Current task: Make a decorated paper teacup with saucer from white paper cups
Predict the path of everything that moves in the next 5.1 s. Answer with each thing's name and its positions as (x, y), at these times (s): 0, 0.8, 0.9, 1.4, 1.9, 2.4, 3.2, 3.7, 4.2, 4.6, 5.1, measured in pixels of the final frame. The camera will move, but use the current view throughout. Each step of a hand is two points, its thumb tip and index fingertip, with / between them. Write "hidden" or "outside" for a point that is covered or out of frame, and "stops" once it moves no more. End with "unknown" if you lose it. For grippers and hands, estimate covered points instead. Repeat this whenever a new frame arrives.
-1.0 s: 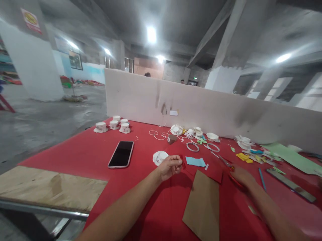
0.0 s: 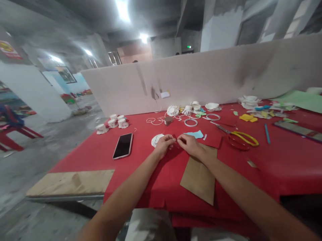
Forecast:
right hand: (180, 140)/(179, 143) (177, 140)/(178, 143) (177, 141)/(178, 143) (178, 139)/(177, 139) (175, 145)/(175, 131) (175, 148)/(173, 135) (178, 147)/(172, 136) (177, 146)/(174, 133) (177, 146)/(174, 134) (178, 146)/(174, 135) (180, 145)/(175, 136)

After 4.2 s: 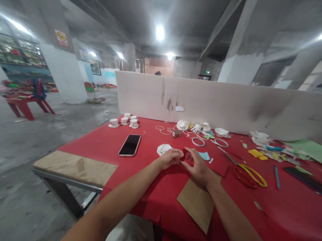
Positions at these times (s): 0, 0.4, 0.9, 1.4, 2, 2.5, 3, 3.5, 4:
right hand: (184, 161)/(184, 148) (185, 161)/(184, 149) (187, 161)/(184, 150) (188, 157)/(185, 151) (187, 158)/(186, 151) (188, 157)/(188, 154) stops

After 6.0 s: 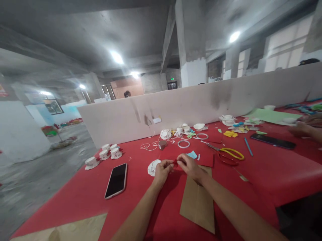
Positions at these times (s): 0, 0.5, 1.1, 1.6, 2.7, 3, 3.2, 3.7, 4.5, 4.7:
small red paper strip: (176, 162) (173, 164) (180, 170) stops
white tape roll: (184, 144) (184, 144) (184, 144) (184, 144) (184, 144) (184, 144) (184, 144) (184, 144) (178, 150) (174, 156)
left hand: (174, 165)/(174, 163) (170, 164)/(171, 163) (167, 170)/(171, 170) (167, 168)/(171, 167) (168, 167)/(172, 166) (169, 167)/(173, 166) (168, 166)/(172, 165) (169, 167)/(173, 166) (170, 164)/(170, 157) (170, 163)/(168, 156)
right hand: (180, 161)/(179, 161) (188, 154)/(186, 153) (189, 154)/(187, 152) (190, 155)/(189, 154) (217, 153)/(215, 152) (221, 153)/(221, 153) (224, 158)/(222, 157) (205, 145)/(203, 145) (183, 154)/(182, 155) (178, 160)/(177, 160)

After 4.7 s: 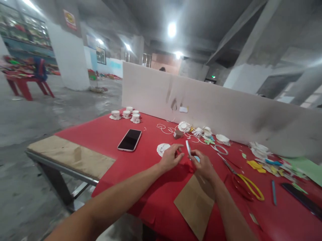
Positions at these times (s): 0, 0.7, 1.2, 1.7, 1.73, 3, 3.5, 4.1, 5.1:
red and yellow handled scissors: (241, 179) (241, 179) (241, 179) (241, 179) (241, 179) (244, 178) (264, 185) (258, 184) (190, 179)
white tape roll: (189, 150) (189, 152) (190, 154) (189, 152) (189, 152) (196, 159) (196, 160) (195, 160) (197, 159)
left hand: (183, 153)/(184, 147) (181, 152)/(182, 153) (181, 153)/(182, 154) (178, 151)/(179, 152) stops
right hand: (191, 156)/(189, 155) (187, 159)/(184, 158) (188, 159)/(184, 159) (191, 158)/(187, 157) (191, 158)/(188, 157) (238, 177)/(240, 177) (272, 188)/(278, 189) (257, 186)/(256, 183) (189, 176)/(183, 173)

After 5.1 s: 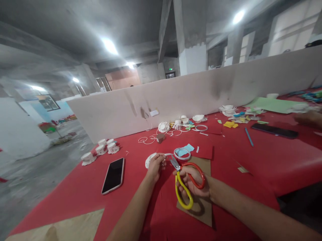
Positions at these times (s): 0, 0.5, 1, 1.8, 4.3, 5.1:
red and yellow handled scissors: (184, 177) (183, 177) (179, 173) (179, 171) hidden (212, 139)
white tape roll: (182, 153) (180, 156) (179, 153) (180, 154) (177, 157) (180, 139)
short white tape strip: (168, 155) (165, 155) (165, 153) (164, 152) (160, 150) (160, 149)
left hand: (166, 157)/(165, 158) (165, 156)/(165, 156) (163, 156)/(162, 156) (162, 155)/(160, 156) stops
right hand: (181, 175)/(175, 175) (178, 176)/(173, 175) (174, 171)/(171, 171) (173, 170)/(172, 170) unknown

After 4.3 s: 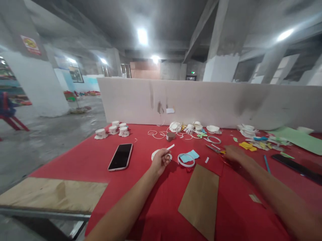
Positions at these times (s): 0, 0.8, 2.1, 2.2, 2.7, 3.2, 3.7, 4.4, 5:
small red paper strip: (189, 169) (189, 169) (189, 169) (187, 165) (187, 163) (179, 153) (178, 153) (180, 155) (182, 155)
white tape roll: (186, 160) (192, 143) (195, 148) stops
short white tape strip: (170, 147) (171, 147) (189, 153) (189, 152) (190, 151) (182, 153) (183, 152) (184, 154) (184, 155)
left hand: (168, 150)/(167, 152) (169, 151)/(168, 152) (181, 162)/(183, 158) (184, 164)/(187, 160) (182, 162)/(184, 162) (177, 153)/(175, 152) (179, 155)/(177, 153) (181, 157)/(178, 157) (182, 158)/(180, 158)

